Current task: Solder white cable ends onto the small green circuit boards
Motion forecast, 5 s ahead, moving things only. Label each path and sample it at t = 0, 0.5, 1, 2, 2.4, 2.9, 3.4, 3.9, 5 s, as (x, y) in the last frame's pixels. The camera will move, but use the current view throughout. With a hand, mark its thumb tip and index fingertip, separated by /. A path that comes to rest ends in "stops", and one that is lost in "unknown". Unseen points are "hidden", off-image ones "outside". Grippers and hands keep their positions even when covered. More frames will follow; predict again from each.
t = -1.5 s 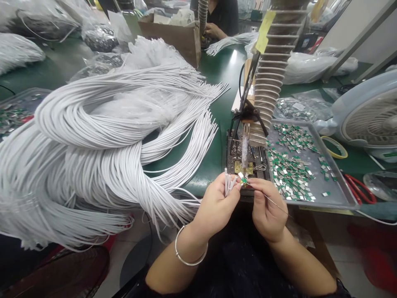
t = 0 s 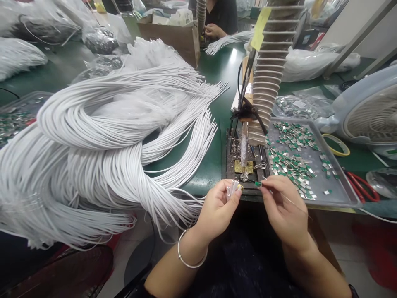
bunch of white cable ends: (233, 190) (233, 191) (232, 189) (233, 183) (231, 182) (231, 182) (231, 185) (231, 191) (231, 181)
thin solder wire: (284, 196) (271, 197) (273, 200) (268, 199) (266, 199) (266, 199) (268, 200) (262, 194) (264, 191)
small green circuit board: (257, 184) (247, 184) (245, 182) (247, 177) (246, 176) (246, 176) (245, 179) (245, 187) (242, 173)
left hand: (244, 189)/(240, 192) (245, 187)/(243, 187) (242, 186)/(242, 185) (243, 181)/(242, 181) (240, 179)/(241, 180) (239, 179)/(240, 179) (240, 181)/(240, 183) (241, 188)/(241, 195) (240, 180)/(238, 185)
right hand: (265, 189)/(261, 186) (252, 189)/(250, 186) (265, 197)/(262, 181) (257, 189)/(248, 184) (255, 189)/(247, 183) (254, 188)/(246, 182) (257, 192)/(251, 184) (253, 190)/(246, 187) (255, 186)/(247, 182)

